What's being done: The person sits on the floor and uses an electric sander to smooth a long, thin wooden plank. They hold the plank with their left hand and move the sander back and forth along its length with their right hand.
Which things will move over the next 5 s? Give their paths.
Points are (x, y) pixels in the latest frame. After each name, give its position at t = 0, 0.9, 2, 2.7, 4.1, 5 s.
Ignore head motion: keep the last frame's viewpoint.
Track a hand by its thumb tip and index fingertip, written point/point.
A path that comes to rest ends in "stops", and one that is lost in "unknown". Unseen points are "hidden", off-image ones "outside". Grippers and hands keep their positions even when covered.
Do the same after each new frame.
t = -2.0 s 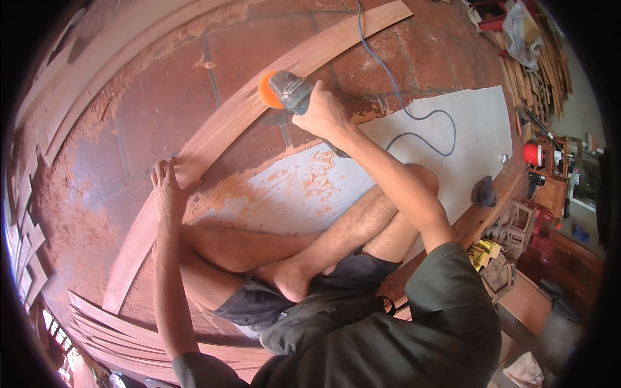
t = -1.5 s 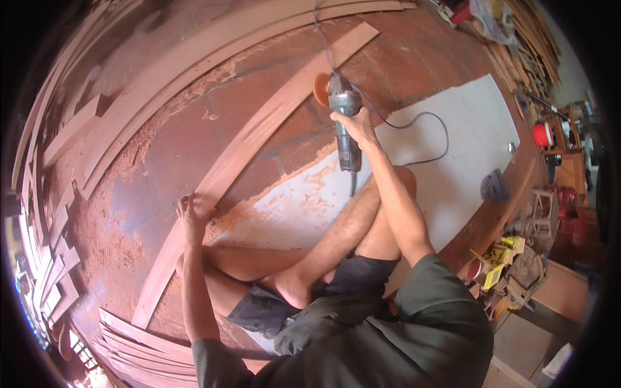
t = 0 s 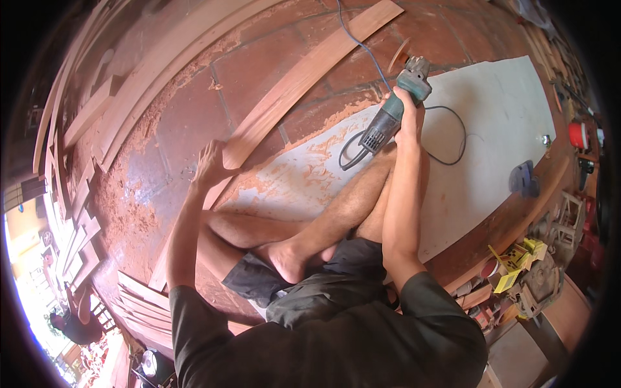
electric sander with orange disc: (398, 105) (390, 108) (411, 99) (412, 93) (405, 103) (305, 110)
long thin reddish wooden plank: (247, 138) (235, 156) (208, 177) (208, 177) (210, 161) (212, 160)
left hand: (239, 170)/(226, 142) (236, 176)/(233, 139) (194, 179)/(182, 171) (208, 320)/(200, 334) (239, 162)/(230, 136) (212, 180)/(201, 151)
right hand: (396, 87)/(397, 89) (396, 80)/(392, 83) (415, 79)/(404, 82) (412, 73)/(403, 75) (405, 81)/(397, 86) (298, 122)/(315, 99)

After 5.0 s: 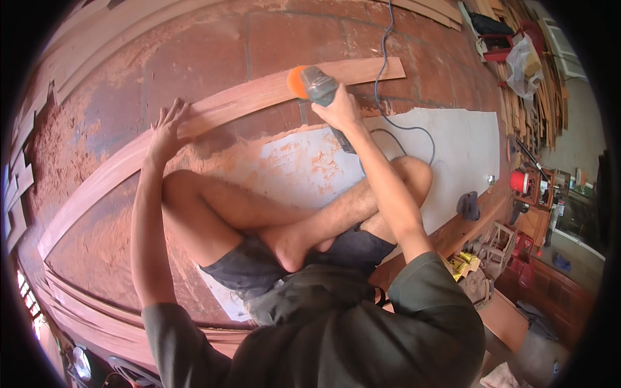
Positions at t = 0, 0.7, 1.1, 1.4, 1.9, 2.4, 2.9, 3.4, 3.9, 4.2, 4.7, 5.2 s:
electric sander with orange disc: (325, 97) (360, 94) (352, 93) (361, 79) (387, 81) (394, 90) (393, 90) (390, 87) (386, 84) (409, 80) (382, 89) (385, 91)
long thin reddish wooden plank: (194, 118) (201, 120) (204, 120) (204, 119) (214, 117) (222, 113) (222, 112) (221, 114) (224, 110) (225, 110) (216, 114) (209, 117)
left hand: (188, 141)/(187, 104) (185, 146)/(187, 107) (180, 149)/(182, 109) (183, 149)/(185, 109) (178, 149)/(181, 109) stops
right hand: (317, 106)/(336, 91) (345, 96)/(370, 91) (343, 103)/(365, 92) (348, 85)/(370, 78) (374, 83)/(396, 83) (382, 93)/(403, 92) (386, 94)/(406, 92) (382, 91)/(404, 88) (380, 89)/(401, 85) (398, 79)/(419, 82) (376, 95)/(398, 91) (376, 95)/(399, 92)

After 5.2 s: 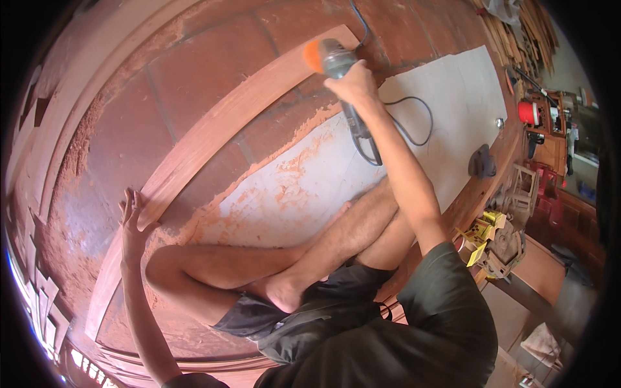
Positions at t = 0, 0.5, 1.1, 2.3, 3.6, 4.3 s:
electric sander with orange disc: (342, 72) (351, 82) (448, 116) (427, 119) (424, 112) (414, 109)
long thin reddish wooden plank: (173, 175) (177, 173) (155, 207) (94, 288) outside outside
left hand: (155, 223)/(138, 191) (161, 214)/(141, 187) (169, 217)/(155, 171) (123, 257)/(93, 222) (326, 352)/(315, 340) (161, 315)/(154, 317)
right hand: (331, 83)/(361, 66) (339, 78)/(342, 73) (455, 103)/(442, 94) (443, 104)/(427, 98) (435, 98)/(418, 92) (428, 92)/(414, 84)

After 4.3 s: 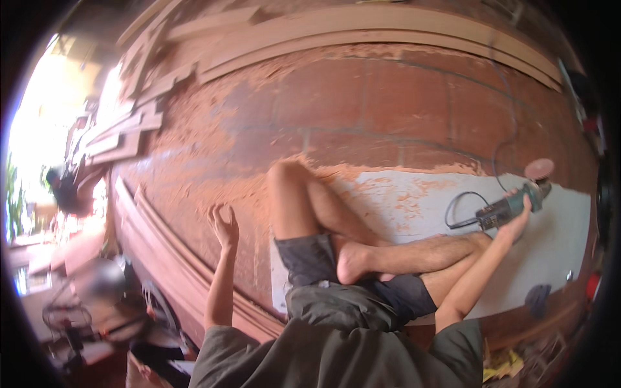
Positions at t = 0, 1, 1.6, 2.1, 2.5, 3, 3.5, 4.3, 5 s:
electric sander with orange disc: (512, 206) (507, 212) (508, 211) (516, 215) (516, 216) (520, 228) (513, 247) (513, 229) (510, 233)
long thin pale wooden plank: (359, 19) (398, 23) (403, 50) (396, 86) (408, 94) (405, 93) (380, 123) (381, 121) (405, 122)
left hand: (230, 208)/(222, 205) (360, 38)/(353, 12) (339, 71)/(336, 47) (293, 109)/(294, 99) (343, 107)/(336, 77) (357, 109)/(355, 84) (325, 148)/(315, 119) (330, 144)/(327, 126) (320, 142)/(311, 118)
right hand: (527, 196)/(520, 188) (516, 212)/(508, 205) (516, 209)/(507, 201) (526, 214)/(517, 203) (530, 214)/(523, 201) (534, 230)/(528, 217) (527, 254)/(521, 240) (529, 234)/(519, 221) (522, 237)/(515, 225)

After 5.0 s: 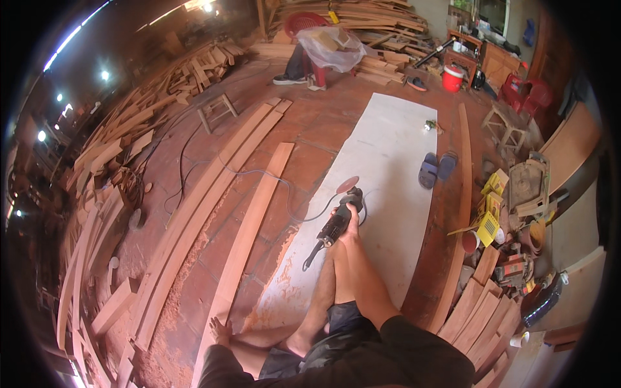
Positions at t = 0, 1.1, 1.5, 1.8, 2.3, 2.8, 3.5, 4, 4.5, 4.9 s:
electric sander with orange disc: (343, 213) (350, 215) (351, 212) (349, 204) (354, 206) (335, 217) (303, 206) (290, 214) (282, 216) (284, 221)
long thin pale wooden plank: (236, 267) (222, 304) (218, 329) (219, 332) (223, 328) (235, 286) (230, 311) stops
left hand: (231, 321)/(214, 316) (224, 320)/(209, 312) (224, 364)/(199, 344) (221, 359)/(203, 343) (198, 370)/(184, 358) (243, 296)/(222, 285) (241, 317)/(213, 313) (246, 311)/(214, 313) stops
right hand: (348, 202)/(339, 206) (362, 195)/(353, 201) (349, 194)/(343, 198) (346, 190)/(343, 194) (354, 190)/(350, 194) (333, 203)/(330, 209) (297, 213)/(300, 200) (284, 223)/(292, 205) (275, 225)/(286, 205) (276, 231)/(287, 210)

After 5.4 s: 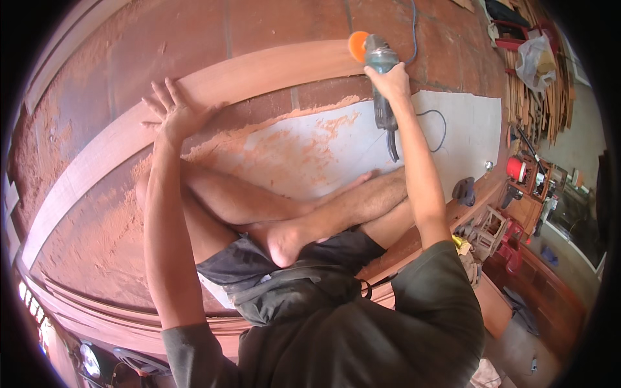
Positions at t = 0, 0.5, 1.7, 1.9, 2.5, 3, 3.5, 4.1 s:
electric sander with orange disc: (381, 70) (372, 68) (378, 69) (342, 61) (323, 64) (339, 66) (374, 77) (369, 81)
right hand: (366, 69)/(396, 68) (359, 70)/(387, 66) (361, 71)/(392, 69) (329, 70)/(361, 58) (314, 74)/(346, 60) (328, 74)/(358, 63) (359, 81)/(389, 77) (356, 88)/(385, 81)

